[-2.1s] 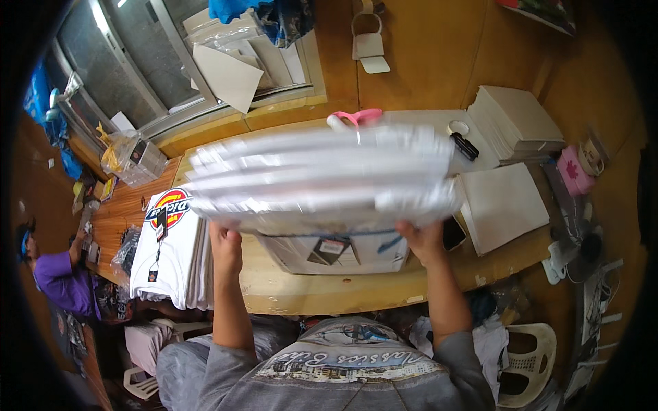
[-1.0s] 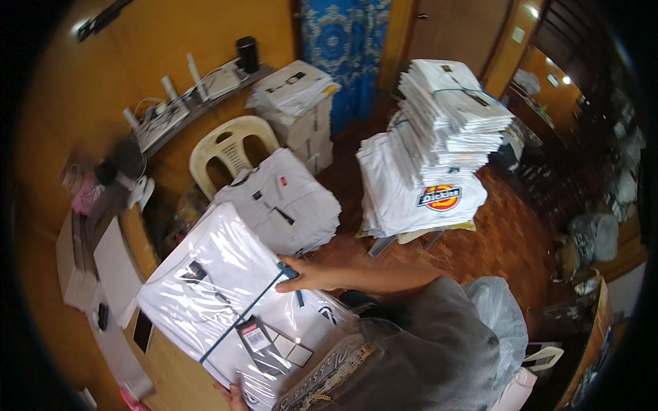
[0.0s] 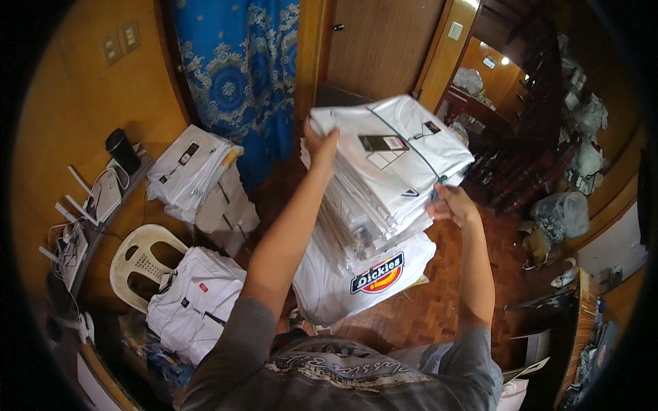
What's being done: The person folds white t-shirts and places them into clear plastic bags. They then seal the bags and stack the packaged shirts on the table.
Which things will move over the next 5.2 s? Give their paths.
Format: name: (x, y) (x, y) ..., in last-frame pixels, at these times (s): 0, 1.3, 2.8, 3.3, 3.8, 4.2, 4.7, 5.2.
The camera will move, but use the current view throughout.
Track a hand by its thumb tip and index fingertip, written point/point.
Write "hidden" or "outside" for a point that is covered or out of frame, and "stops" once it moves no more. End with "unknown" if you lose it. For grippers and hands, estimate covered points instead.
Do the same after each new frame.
left hand: (340, 126)/(312, 117) (334, 135)/(312, 150) unknown
right hand: (442, 181)/(437, 189) (446, 124)/(452, 120) unknown

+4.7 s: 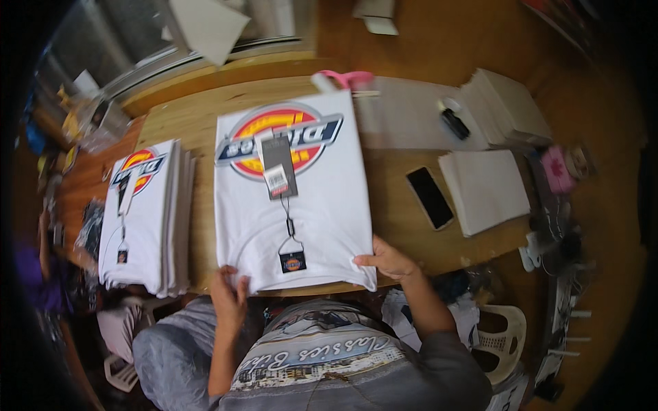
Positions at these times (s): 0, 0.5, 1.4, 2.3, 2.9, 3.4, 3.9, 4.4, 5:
folded white Dickies t-shirt with tags: (291, 195) (317, 213) (316, 214) (301, 232) (304, 228) stops
thin white paper sheet: (489, 190) (485, 189) (487, 188) (296, 162) (300, 171) (300, 159) (299, 152) (302, 146) (304, 170)
black smartphone in a pale case: (429, 197) (429, 197) (429, 197) (429, 197) (429, 197) (422, 193) (313, 189) (306, 202) (306, 202)
left hand: (243, 278)/(231, 271) (291, 225)/(275, 210) (309, 215)/(299, 207) (294, 206)/(289, 195) (276, 204)/(282, 194) (276, 209)/(275, 188) (270, 202)/(272, 188) (292, 162)/(295, 156) (252, 177)/(265, 168)
right hand: (353, 261)/(345, 234) (449, 194)/(458, 193) (454, 194)/(457, 192) (314, 213)/(311, 206) (344, 183)/(342, 174) (415, 204)/(434, 172) (338, 212)/(333, 169) (316, 164)/(309, 156) (363, 159)/(348, 156)

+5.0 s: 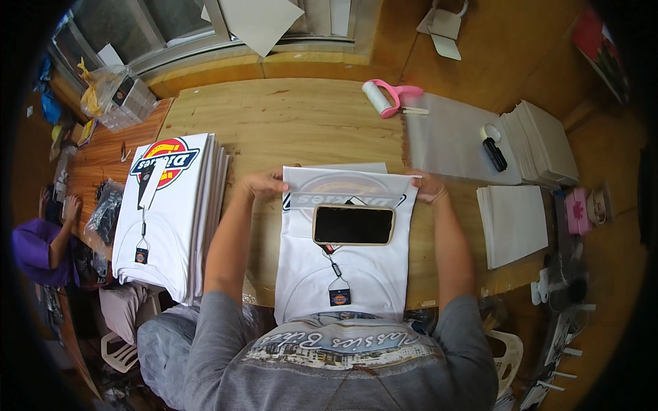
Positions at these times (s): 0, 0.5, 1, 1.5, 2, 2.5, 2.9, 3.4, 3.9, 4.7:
clear plastic bag: hidden hidden hidden hidden hidden (452, 141) (477, 146) (406, 208) (360, 216) (363, 111)
left hand: (294, 191)/(306, 181) (280, 241)/(273, 232) (288, 232)/(286, 224) (277, 252)/(266, 233) (270, 283)/(255, 258) (270, 270)/(259, 247) (419, 236)/(431, 244) (384, 204)/(384, 187) (330, 136)/(324, 70) (265, 63)/(287, 32)
right hand: (410, 183)/(393, 176) (408, 233)/(409, 225) (396, 225)/(395, 219) (400, 238)/(407, 222) (437, 191)/(440, 194) (484, 152)/(486, 150) (520, 142)/(521, 139) (438, 254)/(440, 246) (384, 192)/(372, 168) (484, 93)/(459, 86)

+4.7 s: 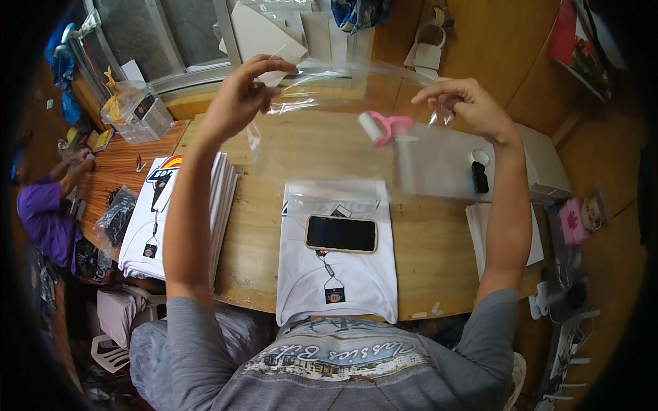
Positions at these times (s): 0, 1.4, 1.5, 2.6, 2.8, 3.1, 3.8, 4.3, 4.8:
folded white Dickies t-shirt with tags: (337, 252) (337, 252) (337, 252) (337, 252) (337, 252) (337, 252) (337, 254) (348, 269) (336, 138)
thin white paper sheet: (333, 199) (333, 199) (333, 199) (333, 199) (333, 199) (333, 199) (294, 241) hidden hidden
clear plastic bag: (344, 128) (336, 151) (336, 167) (336, 166) (333, 180) (333, 239) (340, 254) (355, 267) (337, 137)
left hand: (272, 91)/(289, 68) (281, 199)/(282, 197) (277, 219)/(280, 217) (284, 208)/(284, 214) (281, 224)/(281, 230) (274, 306)/(274, 312) (375, 272)/(383, 266) (394, 212)/(392, 194) (252, 61)/(269, 68)
right hand: (446, 108)/(422, 103) (390, 197)/(391, 195) (393, 212)/(396, 208) (387, 207)/(389, 204) (392, 220)/(393, 221) (398, 309)/(401, 308) (424, 300)/(426, 288) (416, 298)/(429, 284) (456, 107)/(445, 106)

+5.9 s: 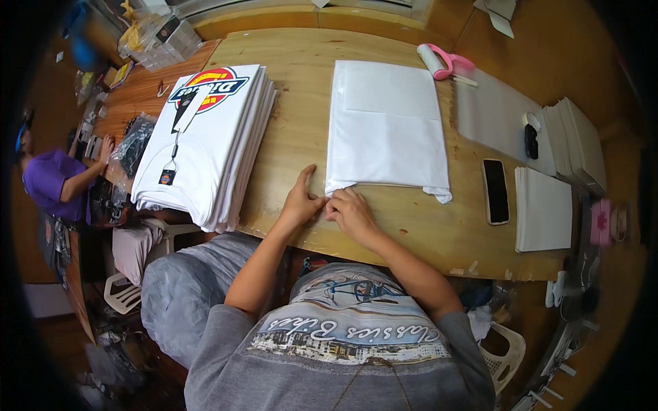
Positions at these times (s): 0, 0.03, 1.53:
left hand: (325, 199)/(312, 168) (325, 199)/(313, 168) (327, 209)/(327, 201)
right hand: (329, 217)/(333, 213) (332, 219)/(336, 215) (453, 223)/(448, 219)

